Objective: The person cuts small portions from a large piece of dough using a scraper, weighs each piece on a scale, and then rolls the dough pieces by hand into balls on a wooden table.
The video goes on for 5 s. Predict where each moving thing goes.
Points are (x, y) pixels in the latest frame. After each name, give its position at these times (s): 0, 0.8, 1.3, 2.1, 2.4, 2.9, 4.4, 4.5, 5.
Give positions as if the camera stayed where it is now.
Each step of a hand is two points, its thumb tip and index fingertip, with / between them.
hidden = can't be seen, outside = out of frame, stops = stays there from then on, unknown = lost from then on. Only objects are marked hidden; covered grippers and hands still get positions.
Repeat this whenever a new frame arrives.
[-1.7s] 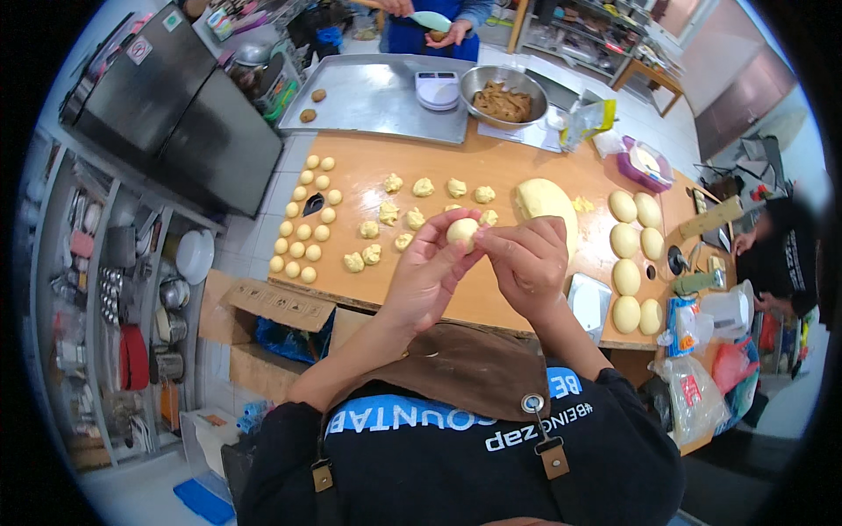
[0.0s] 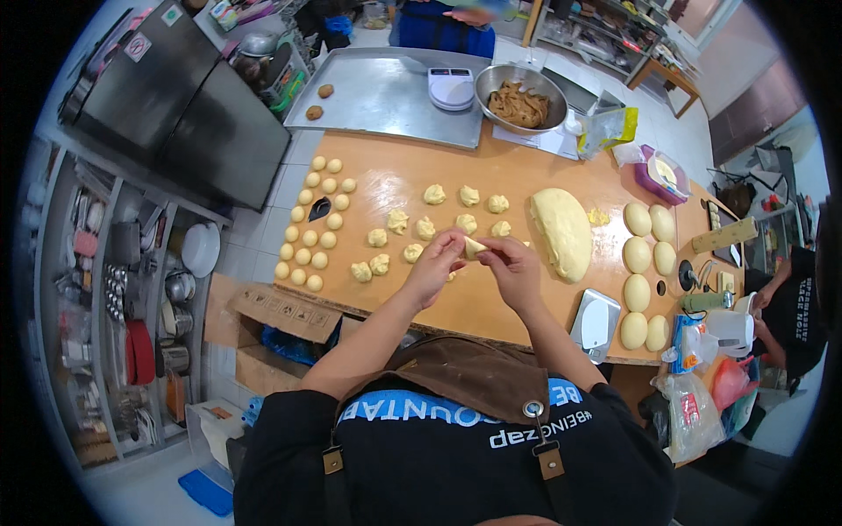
small yellow dough piece: (472, 247) (463, 280) (489, 317) (550, 328) (536, 296) (538, 310) (544, 323) (547, 340) (538, 343)
left hand: (452, 237)/(460, 233) (436, 254)/(470, 239) (471, 256)/(526, 239) (538, 273)/(570, 239) (509, 257)/(538, 218) (508, 257)/(541, 246) (520, 273)/(562, 272) (522, 277)/(565, 278) (532, 281)/(569, 268)
right hand: (483, 253)/(481, 237) (472, 284)/(481, 259) (497, 315)/(512, 287) (545, 284)/(555, 261) (553, 292)/(561, 264) (536, 282)/(546, 273) (561, 315)/(567, 299) (553, 321)/(560, 300) (539, 300)/(545, 287)

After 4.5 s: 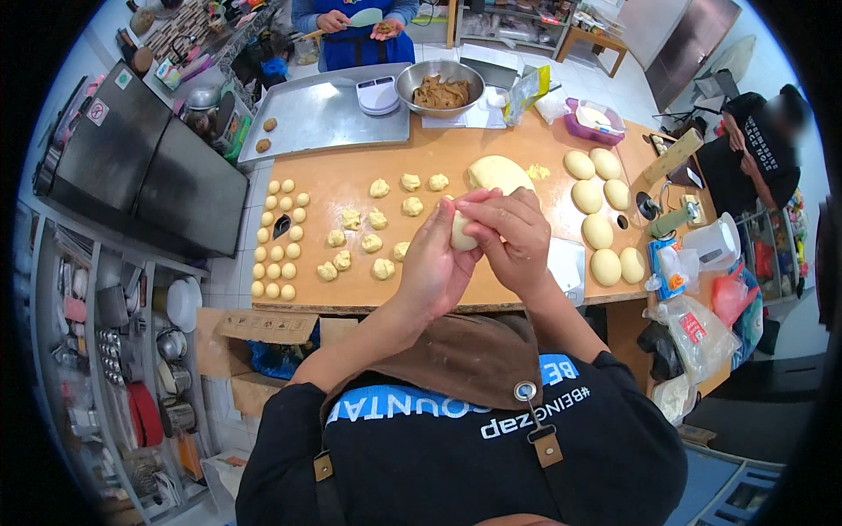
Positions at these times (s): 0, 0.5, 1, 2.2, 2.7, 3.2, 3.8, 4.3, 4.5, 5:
small yellow dough piece: (463, 231) (463, 245) (468, 250) hidden hidden hidden hidden hidden hidden hidden
left hand: (439, 201)/(483, 196) (450, 203)/(486, 189) (458, 206)/(494, 196) (287, 298)/(294, 275) (304, 319)/(300, 296) (314, 327)/(307, 303) (325, 323)/(315, 300) (334, 327)/(318, 301) (342, 327)/(324, 302) (339, 321)/(323, 298)
right hand: (474, 225)/(474, 206) (462, 218)/(463, 205) (477, 215)/(475, 203) (472, 286)/(464, 275) (462, 263)/(464, 261) (454, 277)/(455, 275) (455, 262)/(460, 258) (461, 283)/(468, 276) (456, 269)/(465, 261) (460, 291)/(464, 273)

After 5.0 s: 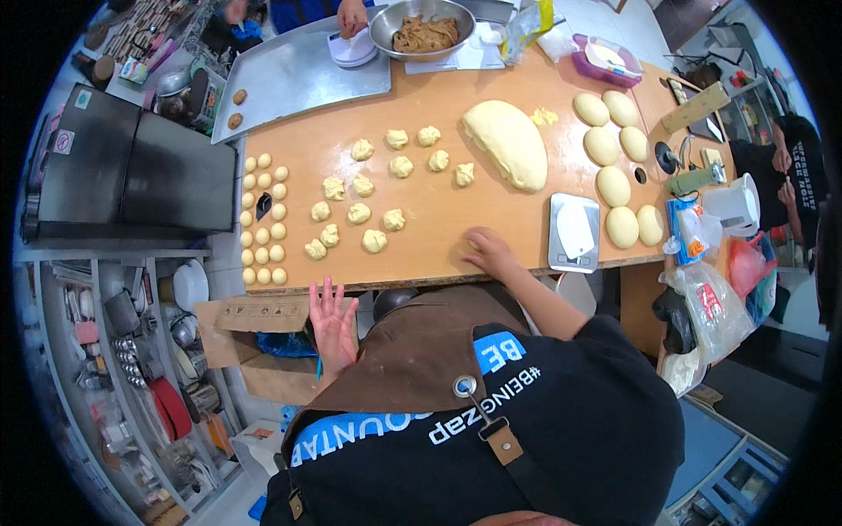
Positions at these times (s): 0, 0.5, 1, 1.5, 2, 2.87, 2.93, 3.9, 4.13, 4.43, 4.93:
left hand: (328, 312)/(312, 282) (337, 307)/(318, 276) (334, 312)/(316, 286) (337, 313)/(316, 282) (337, 313)/(315, 283) (349, 310)/(329, 279) (349, 314)/(329, 279) (347, 311)/(329, 280) (351, 315)/(331, 279) (353, 315)/(333, 278) (347, 316)/(328, 283)
right hand: (463, 254)/(467, 234) (511, 206)/(516, 193) (469, 215)/(473, 212) (460, 239)/(462, 236) (478, 230)/(483, 223) (463, 230)/(470, 220) (464, 240)/(471, 230) (475, 238)/(481, 219) (501, 220)/(509, 209) (474, 245)/(476, 240) (481, 241)/(485, 238)

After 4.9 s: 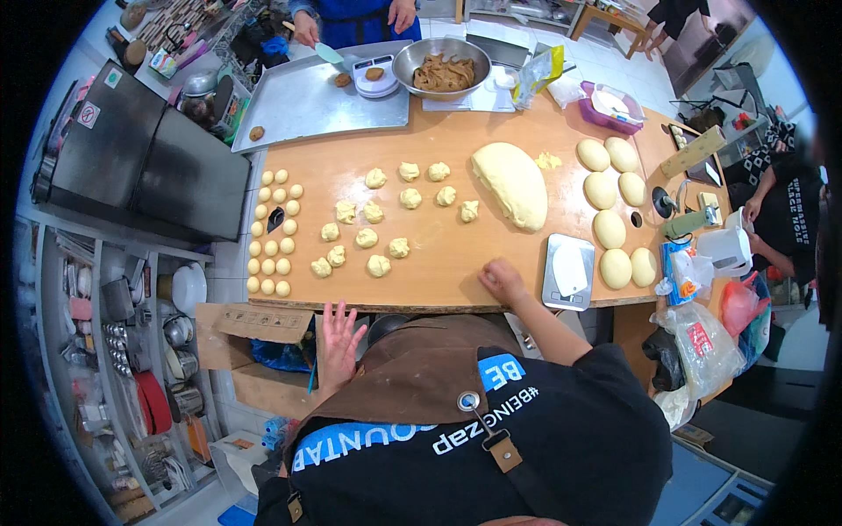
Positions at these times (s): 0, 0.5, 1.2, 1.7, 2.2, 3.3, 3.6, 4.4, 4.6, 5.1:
right hand: (478, 275)/(482, 273) (473, 261)/(477, 257) (476, 273)/(483, 266) (466, 269)/(472, 260) (462, 280)/(471, 271) (461, 282)/(468, 267) (464, 279)/(471, 259) (458, 283)/(465, 263) (470, 286)/(476, 265) (457, 276)/(463, 257)

